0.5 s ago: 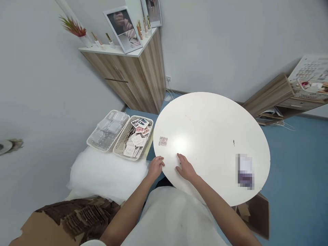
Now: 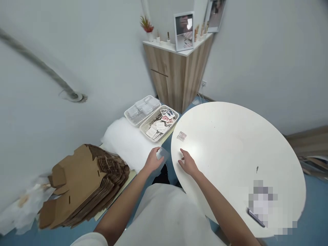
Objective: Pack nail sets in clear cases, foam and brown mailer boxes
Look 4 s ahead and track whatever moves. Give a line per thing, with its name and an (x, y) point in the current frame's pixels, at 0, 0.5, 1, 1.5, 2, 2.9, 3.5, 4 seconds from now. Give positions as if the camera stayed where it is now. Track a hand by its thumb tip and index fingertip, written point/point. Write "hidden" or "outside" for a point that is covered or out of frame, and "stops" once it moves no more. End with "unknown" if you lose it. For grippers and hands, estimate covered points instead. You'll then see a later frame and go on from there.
small clear plastic case: hidden hidden hidden (135, 118) (137, 116) (221, 192) (223, 189) (229, 184)
left hand: (163, 157)/(161, 149) (141, 140)/(140, 136) (132, 116)/(131, 116) (133, 114)/(134, 115) (134, 115)/(132, 115) (215, 188)/(213, 183) (217, 189)/(216, 183) (228, 185)/(229, 184)
right hand: (180, 161)/(180, 149) (154, 140)/(154, 133) (135, 119)/(137, 116) (132, 112)/(135, 113) (143, 116)/(143, 115) (230, 199)/(234, 190) (227, 197)/(229, 195) (222, 192)/(226, 184)

